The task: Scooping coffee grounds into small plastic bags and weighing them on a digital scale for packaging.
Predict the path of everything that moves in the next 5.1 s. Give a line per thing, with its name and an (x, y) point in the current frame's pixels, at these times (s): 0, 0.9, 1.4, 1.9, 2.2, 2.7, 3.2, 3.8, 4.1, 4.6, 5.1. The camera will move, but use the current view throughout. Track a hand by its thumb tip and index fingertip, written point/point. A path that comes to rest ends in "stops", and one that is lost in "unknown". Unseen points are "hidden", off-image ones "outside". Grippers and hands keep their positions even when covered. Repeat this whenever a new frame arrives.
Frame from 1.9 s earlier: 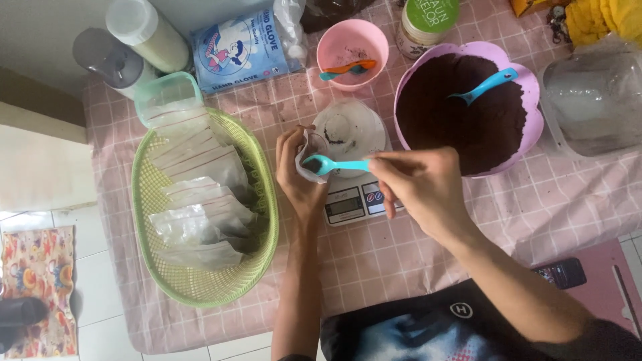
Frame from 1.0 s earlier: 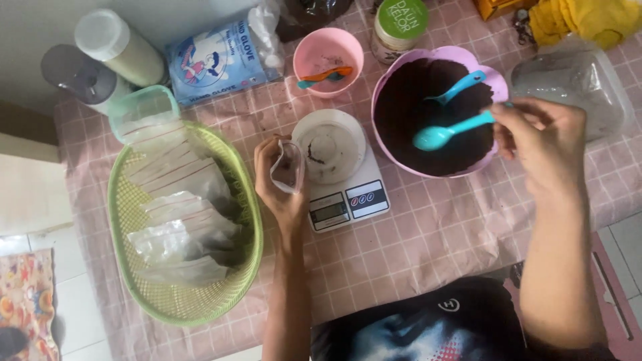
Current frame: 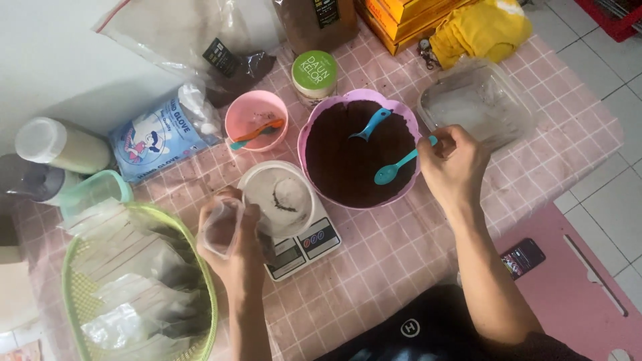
turquoise plastic spoon: (404, 160) (387, 162) stops
clear plastic cup: (278, 198) (362, 131) (362, 126) (365, 132) (374, 141) (372, 149) (370, 142) (366, 131) (375, 115) (357, 88) (341, 95)
small zip bag of coffee grounds: (222, 227) (307, 155) (310, 152) (312, 159) (318, 164) (316, 166) (315, 162) (313, 150) (319, 145) (344, 140) (336, 138)
left hand: (258, 204)/(239, 203) (329, 145)/(320, 132) (333, 141)/(326, 129) (333, 150)/(331, 137) (335, 151)/(334, 143) (333, 148)/(334, 144) (328, 142)/(332, 138) (328, 138)/(325, 131) (341, 138)/(321, 135) (360, 133)/(314, 112) (353, 132)/(308, 107)
right hand: (427, 143)/(431, 142) (406, 115)/(397, 105) (425, 127)/(396, 98) (427, 119)/(394, 91) (409, 108)/(370, 89) (385, 105)/(329, 100) (378, 102)/(332, 102) (373, 94)/(339, 123) (377, 87)/(349, 96) (324, 134)/(308, 72) (306, 154)/(292, 81)

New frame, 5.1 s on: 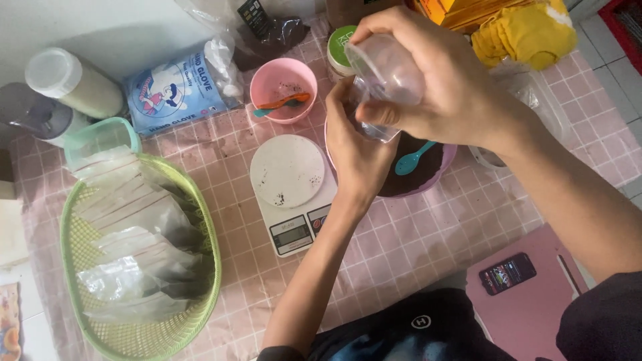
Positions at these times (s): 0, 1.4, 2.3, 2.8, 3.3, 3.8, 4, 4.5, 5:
clear plastic cup: (385, 72) (382, 102) (377, 110) (362, 103) (302, 109) (283, 124) (282, 118) (290, 153) (295, 161)
small zip bag of coffee grounds: (375, 116) (372, 131) (365, 136) (339, 134) (170, 187) (171, 180) (174, 179) (168, 171) (189, 166)
left hand: (395, 112)/(351, 79) (419, 130)/(344, 69) (415, 137)/(332, 75) (388, 147)/(289, 85) (179, 207)/(105, 152) (146, 174)/(134, 166) (146, 174)/(137, 159) (161, 169)/(162, 175) (185, 169)/(187, 170)
right hand: (361, 121)/(354, 41) (432, 80)/(380, 59) (412, 72)/(385, 33) (374, 79)/(360, 73) (302, 95)/(309, 100) (288, 113)/(308, 114) (286, 106)/(313, 104) (279, 139)/(301, 138) (283, 146)/(286, 143)

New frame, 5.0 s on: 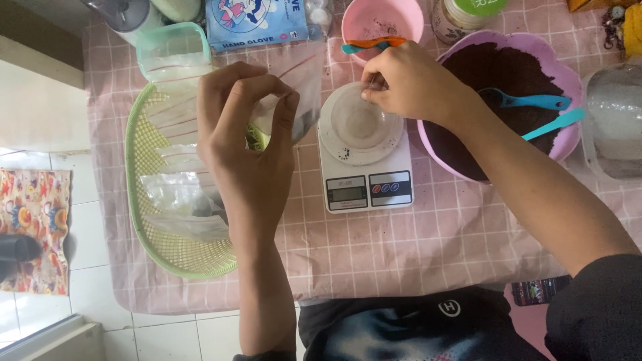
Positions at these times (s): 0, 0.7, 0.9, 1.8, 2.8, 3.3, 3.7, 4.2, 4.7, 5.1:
small zip bag of coffee grounds: (289, 90) (402, 95) (469, 89) (515, 104) (146, 295) (174, 266) (179, 253) (185, 261) (199, 236) (196, 215)
bunch of filled zip bags: (181, 191) (181, 191) (181, 191) (181, 191) (181, 191) (181, 191) (181, 191) (181, 191) (170, 205) (184, 209)
left hand: (282, 92)/(287, 94) (390, 82)/(369, 33) (471, 76)/(492, 27) (542, 89)/(575, 38) (70, 297)/(60, 316) (125, 261)/(129, 259) (167, 276)/(145, 251) (164, 259)/(153, 259) (181, 238)/(169, 236) (185, 211)/(151, 192)
right hand: (364, 96)/(367, 93) (442, 60)/(441, 50) (500, 67)/(511, 51) (542, 83)/(597, 57) (173, 288)/(210, 286) (198, 255)/(196, 246) (208, 253)/(198, 243) (200, 240)/(193, 233) (204, 208)/(189, 168) (196, 190)/(209, 186)

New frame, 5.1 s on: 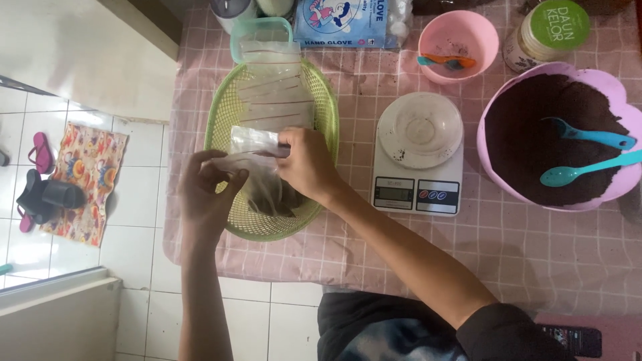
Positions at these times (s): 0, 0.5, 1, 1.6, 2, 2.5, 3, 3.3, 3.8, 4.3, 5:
bunch of filled zip bags: (263, 165) (267, 175) (265, 185) (266, 180) (269, 173) (273, 175) (278, 179) (268, 178) (271, 178) stops
left hand: (249, 175)/(224, 152) (246, 169)/(239, 164) (243, 189)/(232, 181) (243, 177)/(238, 171) (253, 166)/(238, 155) (261, 163)/(252, 154) (260, 172)/(248, 157) (258, 173)/(239, 146) (258, 163)/(250, 165) (257, 164)/(246, 159) (264, 164)/(253, 159)
right hand: (262, 158)/(273, 158) (298, 128)/(296, 123) (292, 161)/(295, 156) (281, 155)/(280, 159) (298, 142)/(298, 127) (282, 128)/(276, 137) (299, 137)/(297, 124) (282, 151)/(277, 154) (283, 159)/(276, 157) (288, 134)/(284, 130) (297, 127)/(297, 110)

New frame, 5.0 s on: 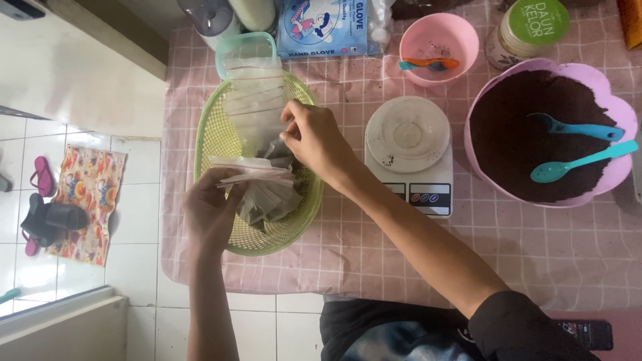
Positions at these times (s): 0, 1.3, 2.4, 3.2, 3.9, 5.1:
right hand: (285, 138)/(284, 123) (275, 115)/(268, 93) (272, 113)/(272, 88) (266, 167)/(264, 153) (261, 150)/(257, 135) (272, 83)/(273, 78)

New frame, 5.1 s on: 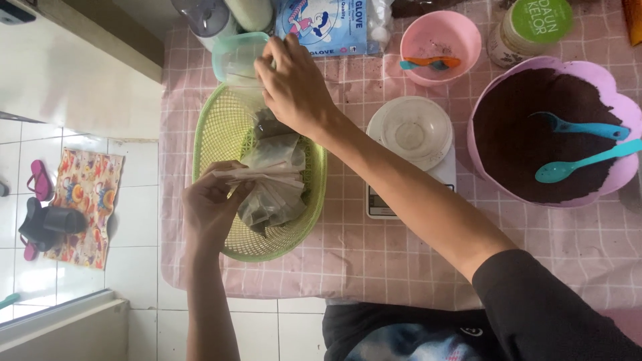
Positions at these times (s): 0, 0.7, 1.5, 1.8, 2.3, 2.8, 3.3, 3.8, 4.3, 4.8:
left hand: (254, 186)/(249, 173) (253, 188)/(242, 177) (249, 187)/(244, 175) (254, 187)/(241, 178) (257, 192)/(245, 182) (250, 196)/(242, 182) (249, 195)/(240, 183) (255, 193)/(243, 186) stops
right hand: (270, 83)/(271, 78) (274, 147)/(256, 139) (270, 82)/(271, 82) (312, 168)/(276, 162) (294, 169)/(262, 160) (274, 82)/(272, 94) (242, 116)/(244, 74) (264, 99)/(268, 98) (268, 145)/(266, 144) (263, 116)/(269, 118)

